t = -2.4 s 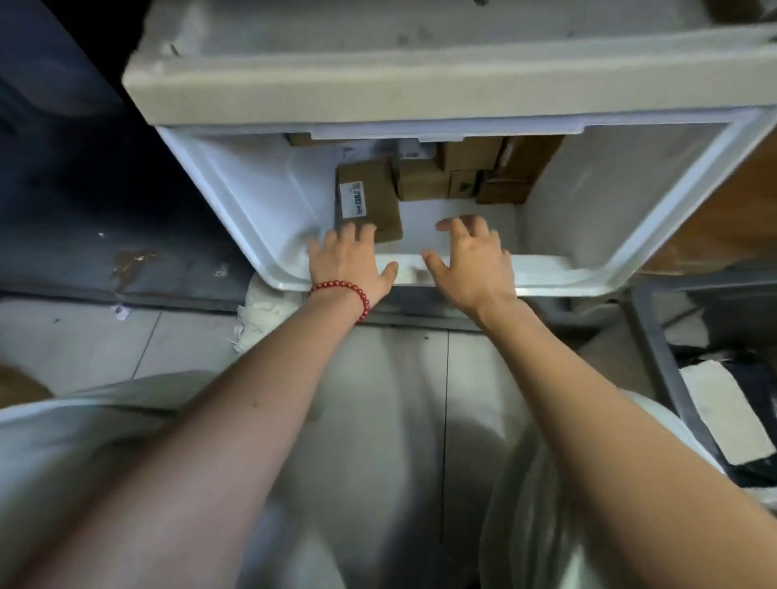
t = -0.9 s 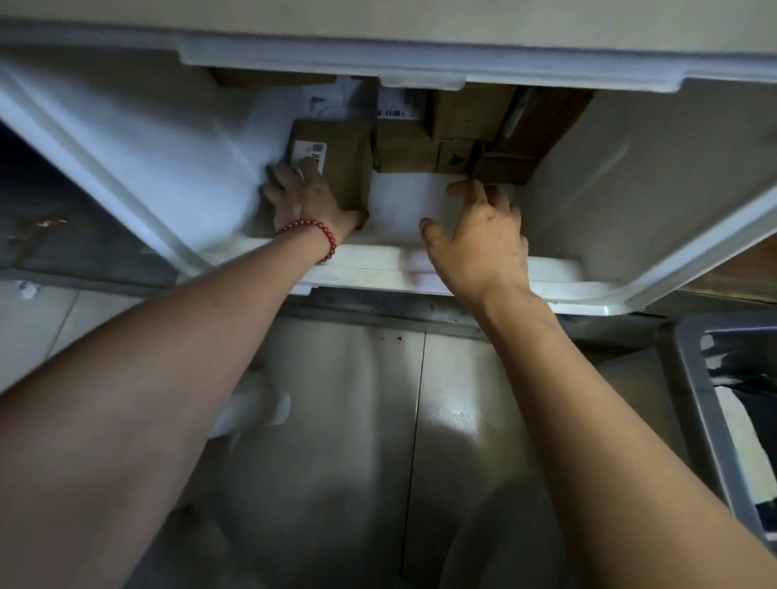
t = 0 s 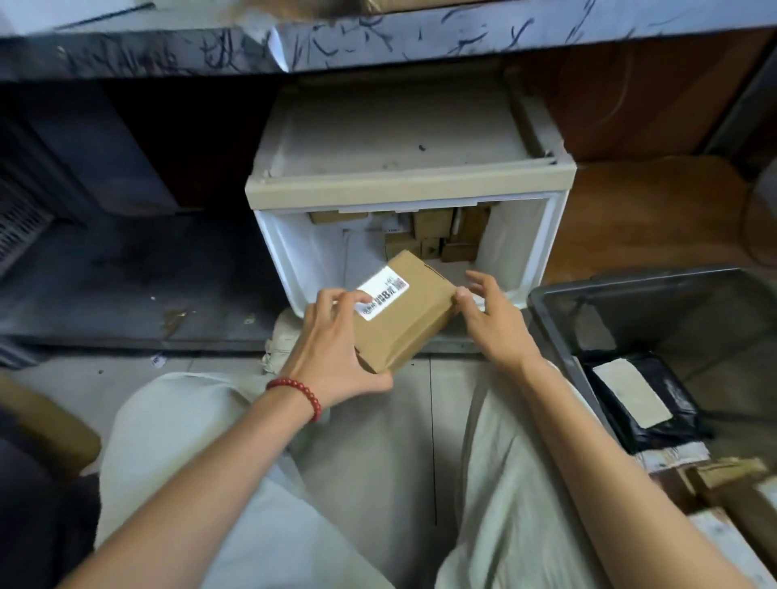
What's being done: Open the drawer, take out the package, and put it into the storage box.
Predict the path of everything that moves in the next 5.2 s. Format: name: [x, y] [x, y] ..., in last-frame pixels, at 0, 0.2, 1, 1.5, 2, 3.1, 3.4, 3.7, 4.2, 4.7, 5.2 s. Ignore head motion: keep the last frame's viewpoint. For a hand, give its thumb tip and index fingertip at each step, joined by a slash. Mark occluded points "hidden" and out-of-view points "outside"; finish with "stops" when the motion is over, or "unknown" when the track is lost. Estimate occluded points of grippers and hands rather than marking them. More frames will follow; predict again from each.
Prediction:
flat cardboard box with red-marked label: [402, 310] [419, 312] [404, 310] [400, 287] [410, 285] [536, 294] [643, 334] outside [776, 531] outside outside
left hand: [394, 376]/[370, 297] [411, 367]/[389, 289] [397, 327]/[365, 317] [401, 301]/[332, 273] [421, 299]/[364, 270] [517, 299]/[473, 260] [621, 345]/[574, 284] [763, 433]/[687, 332] [723, 527]/[693, 441] [756, 563]/[746, 480] [737, 573]/[703, 498]
right hand: [458, 288]/[466, 270] [456, 296]/[468, 277] [439, 316]/[453, 274] [458, 315]/[462, 272] [476, 277]/[478, 269] [572, 306]/[594, 286] [675, 348]/[699, 327] outside outside outside outside

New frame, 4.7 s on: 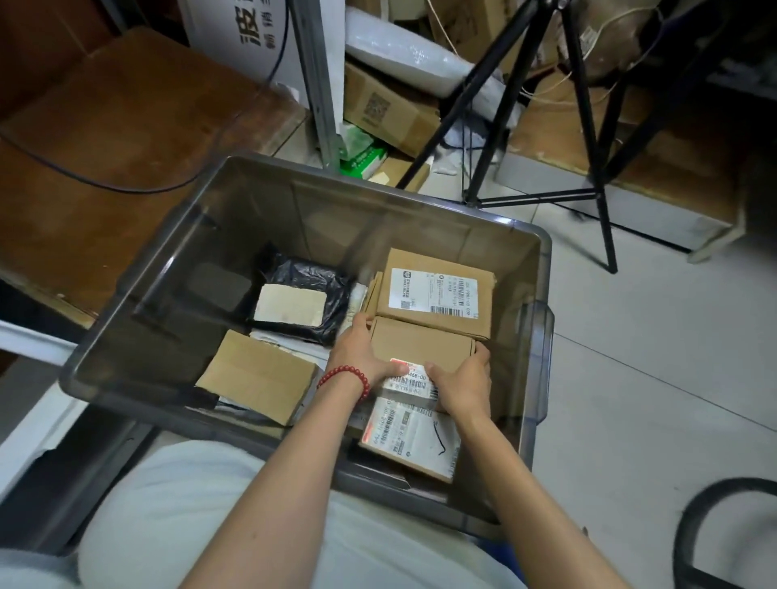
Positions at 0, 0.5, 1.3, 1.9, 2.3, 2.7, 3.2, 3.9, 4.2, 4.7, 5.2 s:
flat cardboard box with red-marked label: [420, 358] [415, 364] [420, 362] [419, 368] [421, 360] [420, 361] [398, 405] [398, 405] hidden hidden hidden
left hand: [409, 369]/[372, 315] [409, 389]/[372, 345] [395, 413]/[369, 367] [384, 408]/[370, 367] [383, 387]/[369, 360] [384, 383]/[365, 346] [267, 346]/[237, 309] outside outside outside outside
right hand: [430, 363]/[475, 342] [434, 364]/[471, 331] [396, 377]/[425, 336] [411, 408]/[425, 336] [420, 388]/[424, 331] [422, 388]/[415, 336] [308, 368]/[318, 299] outside outside outside outside

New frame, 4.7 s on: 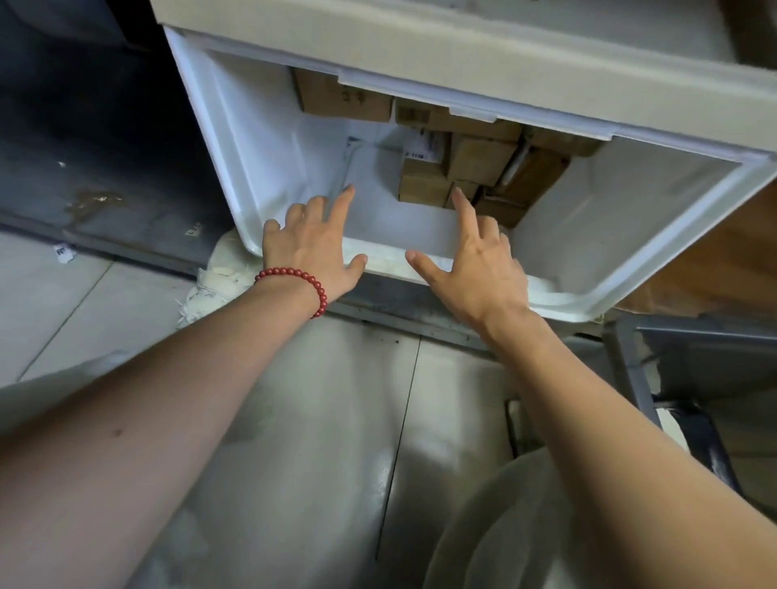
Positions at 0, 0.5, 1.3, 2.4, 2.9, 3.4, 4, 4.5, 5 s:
cardboard box with blue bull logo: [342, 97] [342, 97] [342, 97] [342, 97] [330, 94] [325, 113] [310, 138] [320, 151] [323, 151]
left hand: [362, 247]/[345, 174] [376, 212]/[350, 134] [353, 188]/[312, 107] [357, 172]/[297, 108] [358, 162]/[299, 109] [360, 193]/[292, 117] [361, 227]/[288, 119] [373, 235]/[305, 135] [376, 228]/[317, 151]
right hand: [413, 246]/[460, 181] [407, 232]/[452, 170] [390, 165]/[416, 93] [361, 156]/[401, 91] [376, 94]/[392, 99] [379, 97]/[389, 108] [366, 128]/[392, 129] [369, 166]/[389, 156] [376, 172]/[401, 157]

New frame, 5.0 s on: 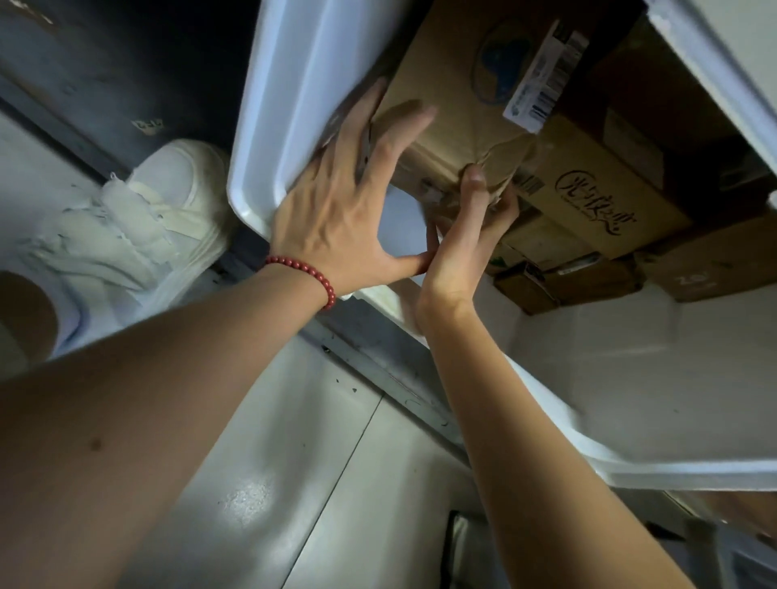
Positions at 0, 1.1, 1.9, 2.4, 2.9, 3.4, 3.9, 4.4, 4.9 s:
cardboard box with blue bull logo: [474, 97] [473, 267] hidden hidden hidden hidden hidden hidden hidden
left hand: [432, 252]/[414, 105] [377, 401]/[359, 140] unknown
right hand: [463, 180]/[495, 178] [452, 326]/[437, 307] unknown

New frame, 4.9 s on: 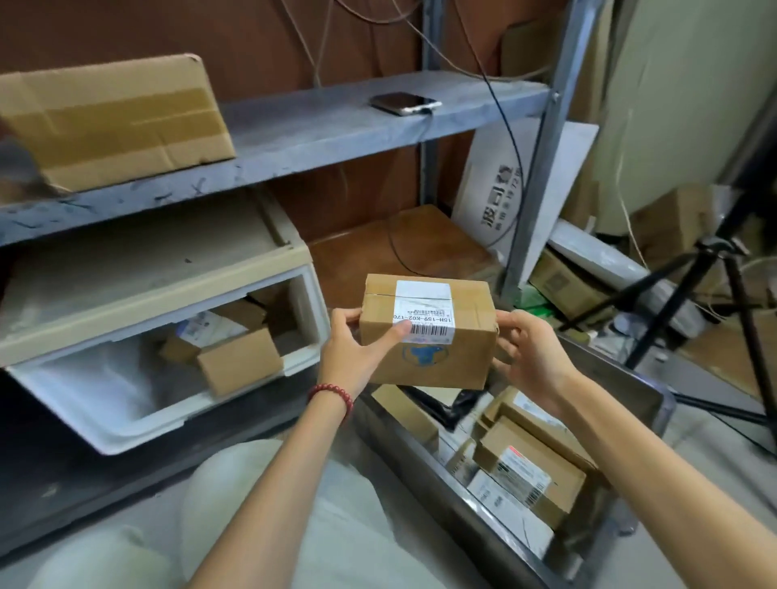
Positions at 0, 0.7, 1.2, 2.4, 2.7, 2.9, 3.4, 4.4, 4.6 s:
cardboard box with blue bull logo: [429, 330] [549, 382] [586, 395] stops
small cardboard box with large white label: [240, 361] [240, 361] [240, 361] [240, 361] [240, 361] [235, 355] [243, 366] [246, 394] [261, 389]
left hand: [409, 324]/[370, 313] [528, 378]/[504, 341] [542, 384]/[547, 360] [208, 415]/[177, 391] [217, 395]/[180, 367] [224, 382]/[185, 357] [236, 380]/[205, 365] [241, 402]/[211, 378] [248, 387]/[206, 366]
right hand: [489, 321]/[477, 318] [563, 394]/[614, 370] [622, 417]/[642, 398] [267, 372]/[284, 335] [253, 368]/[271, 329] [241, 357]/[268, 322] [249, 356]/[275, 342] [290, 359]/[288, 371] [308, 357]/[305, 364]

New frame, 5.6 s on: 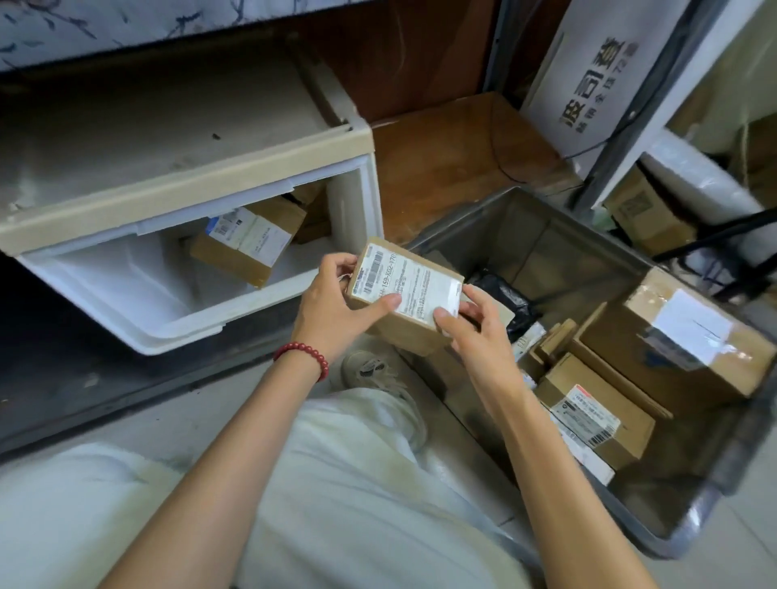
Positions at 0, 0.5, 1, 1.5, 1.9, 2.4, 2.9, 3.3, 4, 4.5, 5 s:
small cardboard box with large white label: [406, 291] [571, 344] [624, 383] [638, 399] stops
taped cardboard box with blue-marked label: [249, 238] [249, 238] [249, 238] [249, 238] [249, 238] [249, 238] [253, 234] [255, 244] [283, 286] [339, 285] [375, 292]
left hand: [400, 297]/[361, 261] [579, 352]/[549, 291] [627, 388]/[614, 338] [578, 349]/[567, 324] [409, 287]/[388, 264] [254, 291]/[218, 264] [262, 272]/[221, 268] [250, 258]/[213, 258] [262, 321]/[239, 295] [304, 313]/[282, 279] [335, 297]/[304, 277]
right hand: [436, 309]/[455, 288] [613, 361]/[653, 347] [650, 395]/[693, 386] [654, 394]/[669, 380] [490, 307]/[502, 289] [316, 266]/[327, 236] [286, 241]/[304, 203] [285, 250]/[311, 240] [329, 278]/[336, 288] [405, 291]/[406, 303] [463, 276]/[430, 283]

